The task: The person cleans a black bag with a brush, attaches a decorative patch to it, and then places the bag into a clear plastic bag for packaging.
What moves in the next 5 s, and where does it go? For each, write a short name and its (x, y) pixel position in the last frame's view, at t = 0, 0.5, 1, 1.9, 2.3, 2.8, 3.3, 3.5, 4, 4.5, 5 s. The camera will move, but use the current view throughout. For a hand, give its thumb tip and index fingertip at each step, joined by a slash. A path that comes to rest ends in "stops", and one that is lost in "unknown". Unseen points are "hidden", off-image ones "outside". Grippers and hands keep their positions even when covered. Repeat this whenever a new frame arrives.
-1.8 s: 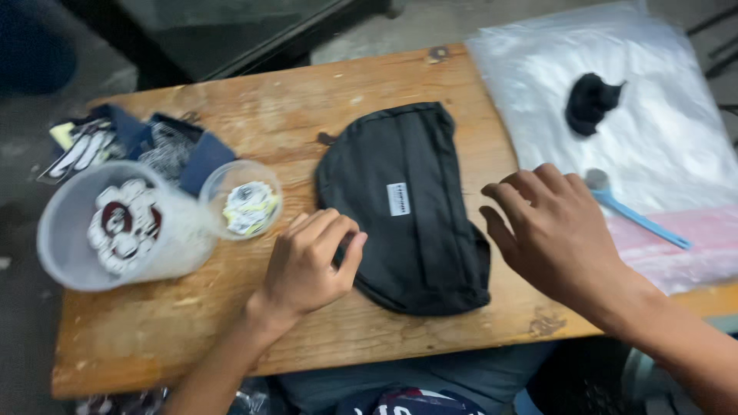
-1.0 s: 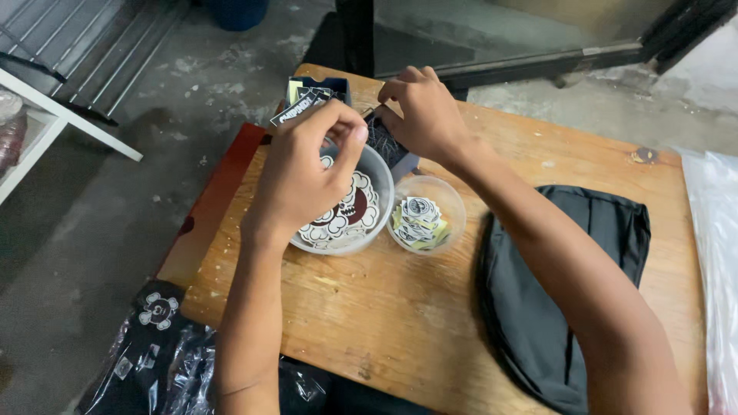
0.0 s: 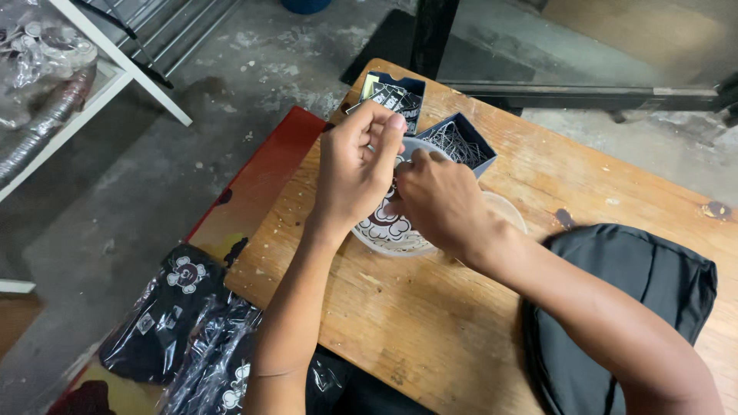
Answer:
skull and crossbones tag: (390, 210) (564, 255) (685, 406) (661, 404) outside (662, 398) (661, 399) (660, 396) (655, 389) (646, 389) (620, 395)
black and white tag string: hidden hidden hidden (709, 414) (691, 408) (692, 410) (689, 410) (689, 410) (689, 402) (678, 401) outside
left hand: (400, 120)/(406, 132) (594, 280)/(543, 185) (703, 409)/(694, 394) outside/(681, 411) outside/(667, 402) (673, 399)/(668, 388) (672, 402)/(669, 393) (666, 396)/(664, 386) (661, 390)/(658, 382) (647, 387)/(643, 380) (625, 385)/(627, 380)
right hand: (387, 209)/(414, 184) (585, 259)/(592, 253) outside/(690, 407) outside/(717, 412) (707, 412)/(700, 404) (693, 414)/(689, 403) (697, 414)/(689, 406) (696, 414)/(687, 408) (696, 412)/(693, 388) (681, 408)/(680, 398) outside

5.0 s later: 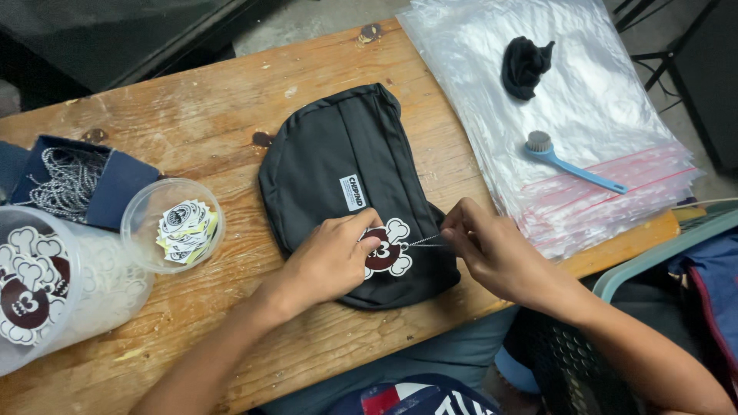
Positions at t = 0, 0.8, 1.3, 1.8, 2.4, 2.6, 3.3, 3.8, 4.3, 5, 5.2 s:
black and white tag string: (424, 242) (425, 237) (433, 238) (432, 231) (442, 243) (438, 240) (437, 232) (446, 230) stops
left hand: (375, 239)/(380, 231) (409, 240)/(421, 217) (423, 240)/(423, 240) (448, 253)/(443, 227) (440, 239)/(437, 246) (437, 238)/(436, 244) (434, 231)/(435, 240) (443, 223)/(456, 223) (434, 223)/(444, 229) stops
right hand: (449, 231)/(446, 226) (442, 235)/(439, 226) (445, 235)/(445, 230) (450, 233)/(452, 226) (459, 258)/(455, 250) (448, 265)/(449, 247) (442, 263)/(450, 259) (449, 245)/(454, 244) (451, 227)/(451, 228) stops

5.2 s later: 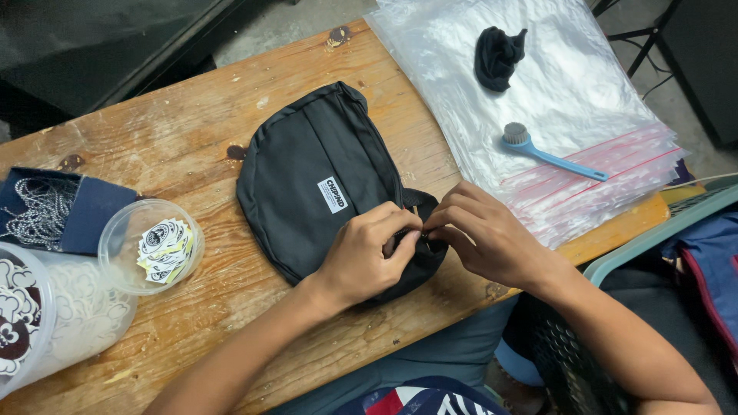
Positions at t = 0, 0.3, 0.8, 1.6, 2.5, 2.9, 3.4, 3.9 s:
skull and crossbones tag: hidden (373, 249) (377, 251) (372, 249) (371, 243) (381, 248) (385, 245) (389, 244)
black and white tag string: (421, 233) (407, 230) (408, 229) (399, 238) (420, 234) (419, 237) (415, 233) (416, 231)
left hand: (413, 230)/(421, 231) (411, 228)/(420, 230) (413, 228)/(420, 229) (417, 233)/(423, 236) (419, 229)/(423, 219) (404, 254)/(411, 251) (408, 227)/(408, 222) (410, 225)/(415, 222)
right hand: (427, 228)/(426, 228) (430, 226)/(426, 227) (430, 224)/(426, 229) (433, 228)/(431, 217) (437, 239)/(443, 242) (441, 220)/(440, 229) (423, 221)/(419, 206) (419, 218)/(416, 210)

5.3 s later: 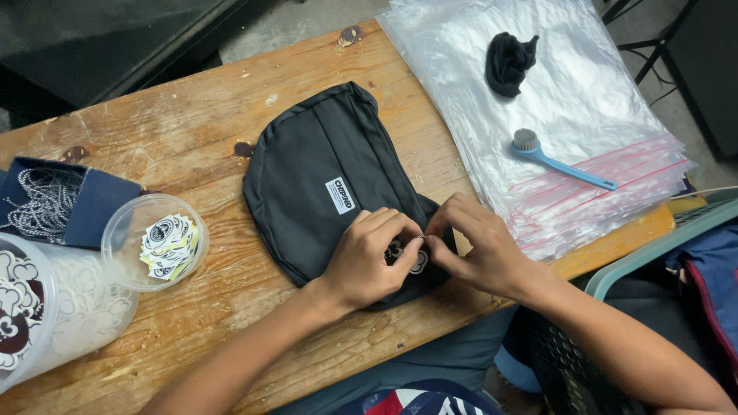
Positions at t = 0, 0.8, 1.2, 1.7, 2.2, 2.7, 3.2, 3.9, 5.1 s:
left hand: (420, 238)/(420, 240) (414, 232)/(420, 237) (413, 233)/(410, 241) (417, 233)/(422, 234) (422, 236)/(430, 238) (417, 236)/(422, 239) (415, 238)/(413, 242) (416, 237)/(419, 243) (415, 225)/(420, 224)
right hand: (422, 236)/(427, 238) (423, 241)/(431, 244) (429, 228)/(433, 233) (422, 243)/(429, 248) (435, 232)/(431, 236) (425, 235)/(426, 236) (424, 237)/(428, 245) (425, 236)/(425, 238) (435, 228)/(427, 229)

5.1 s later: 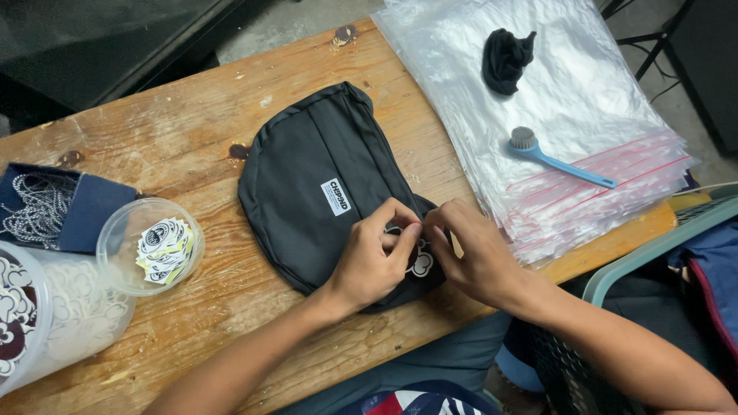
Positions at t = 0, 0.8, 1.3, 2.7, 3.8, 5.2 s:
black zippered pouch: (334, 197) (334, 197) (334, 197) (729, 358) (653, 384) (653, 384)
skull and crossbones tag: (402, 248) (402, 249) (378, 246) (598, 280) (621, 334) (621, 334)
black and white tag string: (421, 231) (428, 239) hidden (542, 307) (593, 333) (593, 333)
crumpled black cloth: (506, 60) (506, 60) (506, 60) (506, 60) (506, 60) (383, 136)
clear zip plastic bag: (533, 114) (533, 114) (533, 114) (533, 114) (540, 109) (411, 155)
left hand: (413, 226)/(418, 224) (407, 225)/(413, 220) (412, 325)/(422, 290) (595, 282)/(608, 286) (490, 210)/(511, 195) (354, 244)/(350, 254)
right hand: (433, 229)/(425, 229) (418, 252)/(422, 225) (358, 234)/(370, 210) outside (567, 185)/(579, 167) (554, 161)/(570, 154)

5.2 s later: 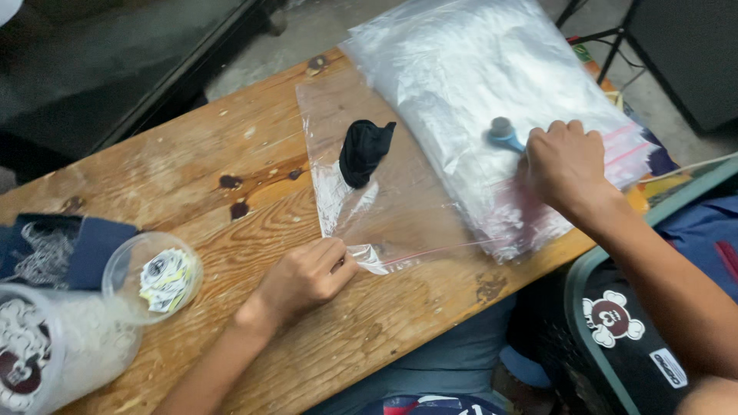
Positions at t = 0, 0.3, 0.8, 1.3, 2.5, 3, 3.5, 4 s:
crumpled black cloth: (364, 152) (323, 186) (312, 176) (310, 368) (305, 275) (309, 96) (353, 67) (328, 223)
clear zip plastic bag: (392, 167) (340, 192) (335, 195) (338, 198) (314, 203) stops
left hand: (346, 255)/(343, 265) (296, 287)/(290, 298) (286, 269)/(293, 246) (269, 262)/(270, 219) (304, 318)/(257, 237) (298, 311)/(273, 242) (300, 304)/(270, 236) (310, 311)/(278, 243)
right hand: (529, 160)/(543, 151) (388, 206)/(382, 187) (329, 182)/(292, 143) (325, 378)/(302, 368) (306, 298)/(292, 276) (308, 107)/(293, 96) (346, 93)/(336, 73) (312, 223)/(327, 213)

